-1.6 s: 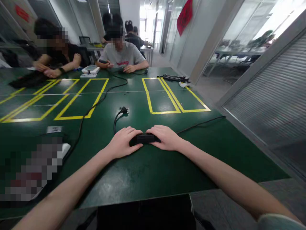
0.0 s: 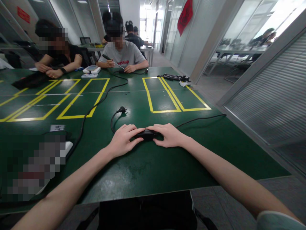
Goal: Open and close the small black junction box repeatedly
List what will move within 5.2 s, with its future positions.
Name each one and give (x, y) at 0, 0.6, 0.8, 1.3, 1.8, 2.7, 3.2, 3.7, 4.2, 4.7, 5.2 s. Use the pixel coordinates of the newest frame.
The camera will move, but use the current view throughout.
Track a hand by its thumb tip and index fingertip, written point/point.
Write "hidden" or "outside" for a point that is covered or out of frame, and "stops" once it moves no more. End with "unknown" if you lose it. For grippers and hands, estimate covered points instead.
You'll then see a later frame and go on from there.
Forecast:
black junction box base: (147, 137) (147, 137) (148, 135) (150, 140) (145, 136) (182, 100) (190, 107) (192, 107) (194, 109) (193, 108) (187, 110)
black junction box lid: (147, 134) (147, 135) (148, 132) (150, 137) (146, 134) (183, 99) (190, 105) (194, 102) (196, 105) (195, 104) (189, 106)
circuit board with black power cord: (147, 135) (147, 136) (148, 134) (149, 139) (146, 136) (183, 101) (190, 106) (194, 106) (195, 107) (195, 106) (190, 109)
left hand: (143, 138)/(145, 130) (145, 141)/(144, 136) (145, 141)/(148, 126) (143, 140)/(151, 135) (145, 141)/(142, 134) (143, 139)/(147, 132) (142, 138)/(144, 134) (141, 138)/(143, 134) (140, 138)/(143, 136) stops
right hand: (153, 139)/(146, 131) (147, 140)/(148, 135) (148, 135)/(149, 132) (149, 130)/(152, 134) (147, 142)/(148, 137) (186, 96)/(187, 104) (188, 108)/(192, 106) (195, 104)/(196, 103) (195, 104)/(197, 103) (191, 106)/(196, 106) (186, 110)/(188, 108)

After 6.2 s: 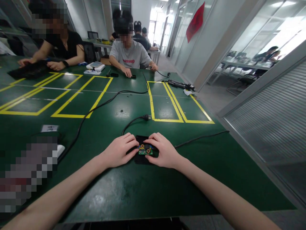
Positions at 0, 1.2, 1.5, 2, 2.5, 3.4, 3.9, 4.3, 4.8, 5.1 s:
black junction box base: (144, 159) (144, 159) (144, 159) (144, 159) (145, 151) stops
black junction box lid: (142, 139) (142, 139) (142, 139) (142, 139) (142, 139) (146, 141) (145, 143) (145, 144) (146, 146) (146, 151)
circuit board with black power cord: (145, 150) (144, 143) (145, 144) (144, 149) (145, 147) (145, 150) stops
left hand: (138, 148)/(138, 148) (134, 142)/(136, 141) (134, 144)/(137, 142) (134, 147)/(136, 149) (134, 145)/(137, 147) (135, 143)/(140, 140) (134, 141)/(137, 132) (136, 142)/(139, 138) (136, 141)/(140, 139) (136, 143)/(140, 143)
right hand: (146, 157)/(143, 144) (150, 142)/(149, 136) (156, 144)/(154, 144) (153, 146)/(152, 148) (153, 145)/(152, 147) (153, 140)/(148, 136) (152, 140)/(149, 135) (151, 143)/(148, 138) (153, 144)/(148, 141) (156, 147)/(148, 145)

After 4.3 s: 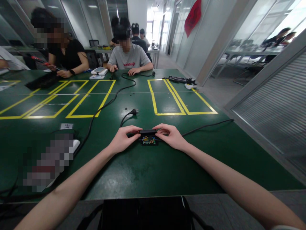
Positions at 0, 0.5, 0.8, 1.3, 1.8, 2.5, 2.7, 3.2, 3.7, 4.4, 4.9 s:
black junction box base: (149, 143) (149, 143) (149, 143) (148, 144) (149, 143) (151, 141) (151, 141) (155, 143) (151, 141) (154, 144) (162, 119)
black junction box lid: (148, 132) (149, 134) (149, 137) (148, 139) (149, 139) (151, 138) (151, 138) (155, 140) (151, 139) (154, 142) (163, 117)
circuit board with black power cord: (149, 141) (149, 141) (149, 141) (148, 142) (149, 141) (151, 139) (151, 139) (155, 141) (151, 140) (154, 143) (162, 118)
left hand: (141, 134)/(143, 131) (141, 133)/(144, 132) (141, 135)/(145, 136) (143, 140)/(146, 136) (148, 145)/(142, 141) (149, 143)/(149, 138) (149, 143)/(149, 139) (149, 144)/(156, 135) (150, 145)/(149, 137) (149, 148)/(150, 140) (145, 139)/(151, 131)
right hand: (155, 135)/(152, 131) (157, 136)/(152, 133) (160, 139)/(153, 137) (153, 145)/(150, 138) (151, 145)/(148, 138) (151, 143)/(153, 141) (152, 141)/(148, 137) (155, 134)/(157, 137) (151, 144)/(150, 140) (153, 150)/(151, 143) (165, 119)/(166, 121)

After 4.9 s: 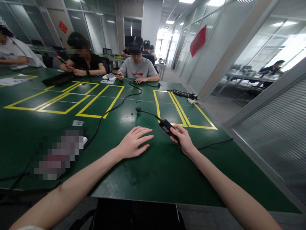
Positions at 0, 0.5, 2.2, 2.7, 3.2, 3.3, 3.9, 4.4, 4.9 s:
black junction box base: (166, 127) (207, 119) (209, 129) (206, 128) (204, 127) (202, 127) (158, 147) (157, 161) (157, 161)
black junction box lid: (167, 125) (208, 118) (213, 124) hidden hidden hidden (157, 137) stops
circuit board with black power cord: (166, 127) (208, 119) (208, 126) (209, 126) (211, 126) (209, 126) (160, 141) (152, 155) (149, 147)
left hand: (148, 144)/(154, 138) (148, 146)/(151, 144) (147, 145)/(150, 145) (147, 145)/(149, 144) (146, 145)/(149, 145) (147, 145)/(149, 145) (148, 146)/(152, 139) (151, 159)/(144, 150) (147, 149)/(146, 144)
right hand: (169, 128)/(169, 129) (205, 117)/(209, 120) (215, 125)/(210, 127) unknown

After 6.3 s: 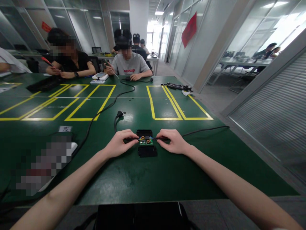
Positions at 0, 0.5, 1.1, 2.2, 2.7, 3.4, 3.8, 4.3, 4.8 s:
black junction box lid: (144, 134) (144, 134) (144, 134) (144, 134) (145, 136) (145, 138) (145, 140) (145, 140) (146, 142)
circuit board with black power cord: (146, 141) (147, 148) (146, 145) stops
left hand: (139, 141)/(139, 141) (139, 148)/(139, 150) (136, 146)/(137, 146) (135, 139)/(135, 142) (135, 138)/(136, 136) (135, 136)/(135, 136) (135, 136)/(135, 138) (136, 135)/(135, 137) (135, 138)/(134, 138)
right hand: (158, 141)/(158, 143) (157, 148)/(158, 149) (155, 145)/(155, 147) (154, 140)/(161, 145) (151, 136)/(155, 143) (151, 134)/(151, 134) (151, 135)/(152, 136) (152, 135)/(153, 135) (152, 138)/(153, 138)

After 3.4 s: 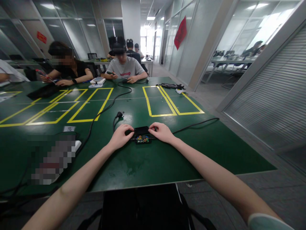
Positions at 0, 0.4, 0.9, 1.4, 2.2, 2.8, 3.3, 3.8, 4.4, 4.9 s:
black junction box lid: (142, 130) (142, 131) (142, 131) (142, 132) (143, 137) stops
left hand: (133, 133)/(134, 133) (134, 132)/(134, 134) (135, 131)/(134, 133) (134, 134)/(133, 135) (135, 140)/(136, 137) (141, 141)/(132, 142) (145, 144)/(135, 141) (147, 146)/(137, 143) (148, 145)/(137, 143) (145, 144)/(138, 141)
right hand: (149, 131)/(149, 131) (148, 131)/(149, 132) (149, 130)/(150, 131) (149, 133)/(151, 133) (151, 140)/(152, 137) (146, 142)/(150, 135) (147, 145)/(147, 137) (147, 145)/(148, 141) stops

